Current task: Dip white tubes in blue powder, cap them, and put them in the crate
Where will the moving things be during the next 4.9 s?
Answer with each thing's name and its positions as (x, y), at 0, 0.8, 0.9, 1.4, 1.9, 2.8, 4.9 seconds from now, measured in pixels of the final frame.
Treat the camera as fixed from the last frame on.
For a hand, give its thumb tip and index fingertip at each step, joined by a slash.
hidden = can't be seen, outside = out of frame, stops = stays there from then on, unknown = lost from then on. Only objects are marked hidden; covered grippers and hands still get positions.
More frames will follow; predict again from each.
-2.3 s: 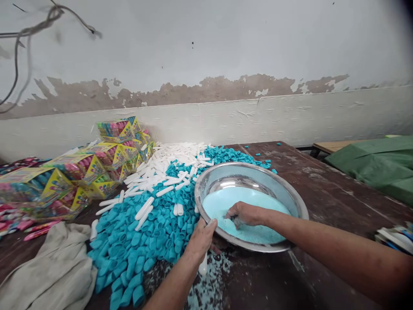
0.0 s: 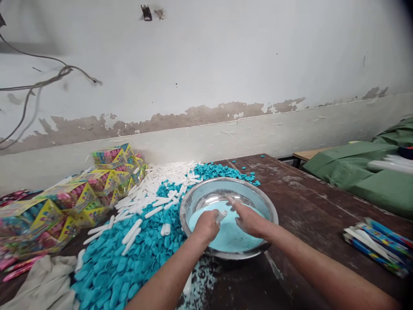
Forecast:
white plastic tube: (221, 216) outside outside outside outside (172, 308) outside
blue plastic cap: hidden hidden hidden hidden (165, 291) (174, 296) (163, 303)
left hand: (218, 223)/(221, 222) (129, 308)/(135, 305) outside outside outside outside outside/(152, 309)
right hand: (240, 224)/(220, 208) (195, 279)/(196, 287) (189, 270)/(190, 274) (171, 283)/(170, 281) (163, 291)/(168, 287) (167, 300)/(172, 297) unknown

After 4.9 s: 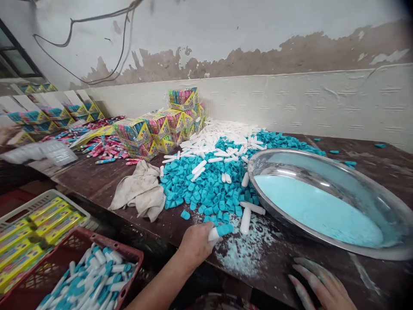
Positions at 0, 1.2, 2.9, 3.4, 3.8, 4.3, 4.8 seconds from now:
white plastic tube: (214, 234) (227, 252) hidden hidden hidden hidden hidden
blue plastic cap: (225, 230) (240, 250) hidden hidden hidden hidden hidden
white plastic tube: (199, 167) (199, 167) (199, 167) (202, 163) (220, 182) (298, 246) (305, 203)
left hand: (217, 237)/(215, 229) (220, 255)/(225, 251) (196, 218)/(201, 214) (203, 167)/(202, 164) (224, 188)/(223, 186) (306, 268)/(299, 253) (283, 197)/(262, 183)

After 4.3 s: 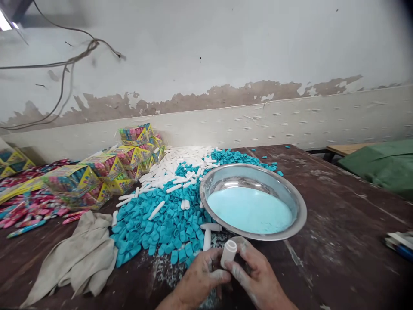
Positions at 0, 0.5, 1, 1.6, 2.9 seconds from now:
white plastic tube: (228, 254) (242, 208) (233, 213) (232, 211) (245, 201)
left hand: (234, 272)/(236, 260) (221, 211)/(211, 202) (220, 211)/(209, 202) (219, 211)/(209, 203) (246, 209)/(244, 208)
right hand: (232, 260)/(225, 256) (249, 207)/(247, 213) (241, 217)/(239, 217) (240, 218)/(237, 218) (250, 208)/(247, 210)

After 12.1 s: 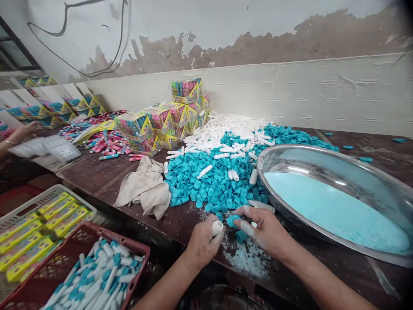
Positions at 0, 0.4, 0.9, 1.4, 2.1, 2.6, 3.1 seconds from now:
white plastic tube: (216, 228) (230, 240) (222, 233) (194, 227) (212, 234) (211, 235) (210, 237)
blue plastic cap: (233, 221) (240, 236) (231, 228) (201, 219) (217, 228) (215, 228) (213, 231)
left hand: (223, 229)/(220, 233) (229, 243)/(228, 240) (220, 233)/(219, 231) (203, 223)/(200, 229) (220, 229)/(219, 234) stops
right hand: (235, 221)/(232, 223) (245, 239)/(245, 240) (244, 226)/(242, 225) (222, 218)/(219, 218) (256, 209)/(250, 210) (241, 206)/(238, 202) (254, 222)/(253, 225)

